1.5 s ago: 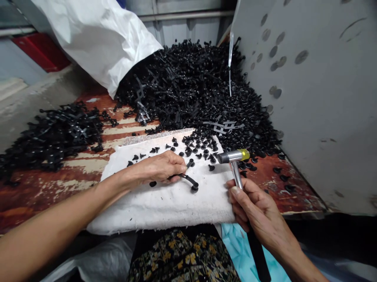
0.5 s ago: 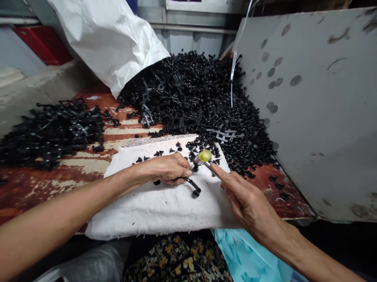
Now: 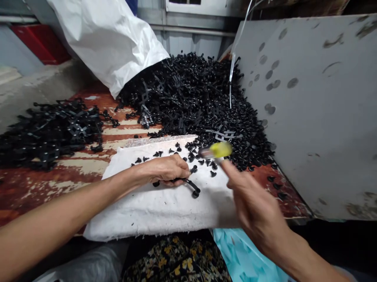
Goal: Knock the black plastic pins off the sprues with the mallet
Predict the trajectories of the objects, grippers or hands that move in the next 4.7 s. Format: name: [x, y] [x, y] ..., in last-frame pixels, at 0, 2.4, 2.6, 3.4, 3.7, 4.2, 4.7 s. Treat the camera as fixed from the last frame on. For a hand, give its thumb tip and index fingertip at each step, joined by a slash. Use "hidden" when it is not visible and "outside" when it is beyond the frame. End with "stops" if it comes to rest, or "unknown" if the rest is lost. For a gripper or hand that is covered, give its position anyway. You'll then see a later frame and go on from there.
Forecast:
mallet with yellow and black head: [227, 164] hidden hidden [244, 199] [235, 206] [233, 202] [215, 178]
black plastic cross-linked sprue: hidden [153, 130] [152, 122] [204, 189] [211, 211] [209, 217] [166, 203]
left hand: [190, 178]/[181, 182] [155, 122]/[149, 121] [159, 122]/[154, 121] [194, 189]/[188, 187] [199, 209]/[203, 217] [217, 213]/[208, 221] [181, 189]/[171, 200]

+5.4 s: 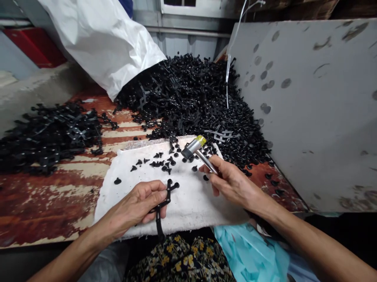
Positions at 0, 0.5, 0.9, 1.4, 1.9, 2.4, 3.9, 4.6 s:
mallet with yellow and black head: [211, 168] [223, 167] [214, 166] [238, 185] [239, 189] [239, 190] [257, 188] [256, 188]
black plastic cross-linked sprue: [163, 204] [163, 203] [187, 199] [196, 187] stops
left hand: [172, 189]/[167, 202] [174, 189]/[167, 203] [198, 190]/[189, 198] [203, 179]/[196, 187] [202, 181]/[197, 188] [202, 182]/[197, 188] [208, 178]/[197, 186] [203, 178]/[196, 186]
right hand: [212, 172]/[208, 172] [221, 174]/[217, 175] [218, 174]/[215, 174] [232, 186]/[232, 190] [230, 188]/[230, 190] [230, 189]/[230, 190] [245, 175]/[249, 173] [242, 174]/[246, 172]

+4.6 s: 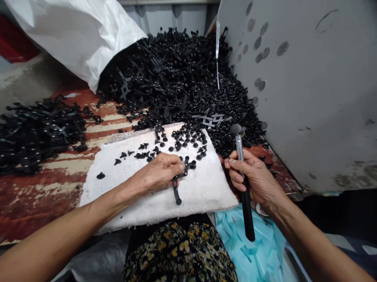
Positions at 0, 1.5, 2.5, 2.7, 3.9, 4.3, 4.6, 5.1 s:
mallet with yellow and black head: [242, 173] [231, 165] [208, 172] [226, 172] [209, 181] [212, 179] stops
black plastic cross-linked sprue: [180, 175] [180, 178] [179, 177] [179, 178] [163, 164] [165, 161] stops
left hand: [187, 167]/[179, 176] [181, 171]/[174, 180] [182, 169]/[176, 180] [183, 170]/[178, 179] [170, 158]/[160, 160] [168, 154]/[162, 157] stops
right hand: [227, 159]/[232, 157] [238, 183]/[221, 157] [233, 187]/[215, 163] [232, 183]/[217, 157] [199, 167]/[202, 160] [203, 168]/[205, 162] stops

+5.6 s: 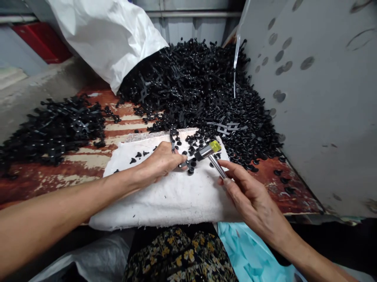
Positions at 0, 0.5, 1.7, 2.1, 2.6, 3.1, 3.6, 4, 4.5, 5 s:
mallet with yellow and black head: [225, 178] [229, 166] [249, 188] [254, 188] [254, 188] [254, 188] [253, 188] [253, 179] [254, 168] [240, 168]
black plastic cross-linked sprue: [181, 163] [181, 162] [202, 181] [204, 179] [205, 179] [206, 179] [206, 179] [205, 178] [206, 178] [202, 178]
left hand: [186, 160]/[182, 161] [185, 161]/[181, 162] [210, 168]/[202, 172] [213, 167]/[202, 178] [212, 166]/[204, 177] [213, 166]/[204, 177] [213, 166]/[203, 175] [210, 166]/[201, 172] [212, 167]/[202, 172] [209, 168]/[200, 174]
right hand: [226, 178]/[217, 162] [232, 179]/[218, 151] [248, 184]/[239, 168] [250, 180]/[241, 166] [251, 182]/[242, 167] [251, 182]/[242, 167] [251, 183]/[242, 168] [255, 184]/[243, 163] [260, 186]/[249, 157] [252, 187]/[234, 160]

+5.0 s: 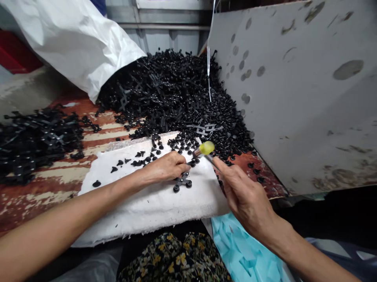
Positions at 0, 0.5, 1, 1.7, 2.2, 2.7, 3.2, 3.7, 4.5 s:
mallet with yellow and black head: [215, 164] [211, 185] [218, 186] [242, 184] [242, 183] [238, 182] [230, 163] [225, 167] [232, 168]
black plastic cross-linked sprue: [183, 178] [192, 184] [190, 178] [194, 169] [194, 170] [191, 168] [189, 168] [191, 169] hidden
left hand: [190, 168]/[181, 175] [198, 184]/[192, 189] [193, 169]/[187, 180] [197, 164]/[188, 173] [198, 164]/[189, 174] [195, 164]/[185, 167] [192, 163]/[184, 166] [191, 163]/[185, 167] [116, 123]/[126, 118]
right hand: [226, 180]/[209, 158] [202, 178]/[197, 174] [208, 178]/[205, 173] [231, 168]/[229, 167] [231, 168]/[230, 168] [228, 170]/[221, 165] [231, 170]/[219, 147] [228, 175]/[215, 156] [224, 163]/[226, 158]

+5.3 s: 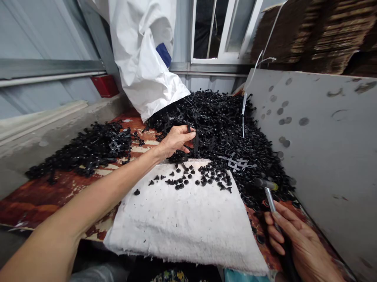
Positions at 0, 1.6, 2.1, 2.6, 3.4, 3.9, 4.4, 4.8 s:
mallet with yellow and black head: [276, 222] hidden hidden [196, 207] [203, 217] [206, 217] stops
black plastic cross-linked sprue: [192, 139] [206, 223] [189, 227] [184, 224] [166, 197] [168, 194] stops
left hand: [196, 134]/[196, 134] [199, 270]/[202, 273] [186, 226]/[190, 217] [181, 228]/[181, 224] [166, 188]/[161, 198] [170, 186]/[163, 192] stops

